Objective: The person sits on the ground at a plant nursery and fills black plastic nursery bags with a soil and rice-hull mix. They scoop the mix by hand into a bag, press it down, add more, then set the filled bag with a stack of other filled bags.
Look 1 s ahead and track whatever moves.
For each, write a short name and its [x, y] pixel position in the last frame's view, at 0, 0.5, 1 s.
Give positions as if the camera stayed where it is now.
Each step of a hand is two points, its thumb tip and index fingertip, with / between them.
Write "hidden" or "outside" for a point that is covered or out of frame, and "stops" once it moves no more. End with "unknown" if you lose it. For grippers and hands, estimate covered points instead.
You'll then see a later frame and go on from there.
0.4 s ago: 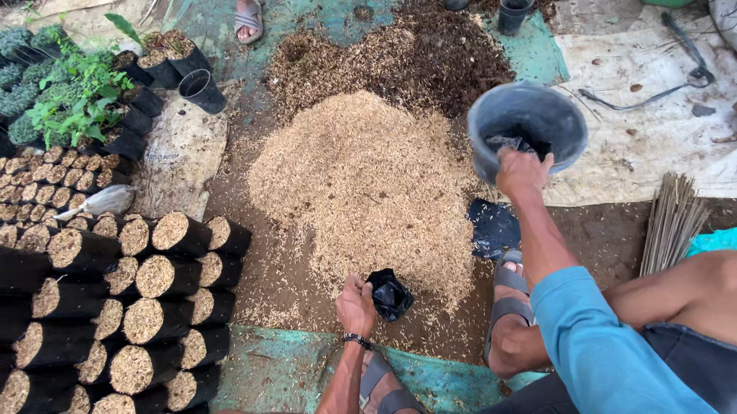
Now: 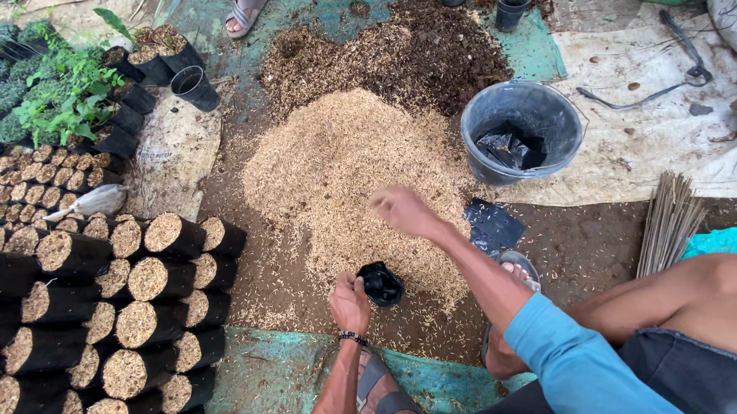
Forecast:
black plastic nursery bag: [380, 284] [358, 244] [368, 241]
left hand: [358, 278]/[354, 285] [349, 264]/[346, 273] [369, 265]/[366, 272]
right hand: [384, 213]/[377, 211] [368, 261]/[353, 256] [373, 249]/[367, 251]

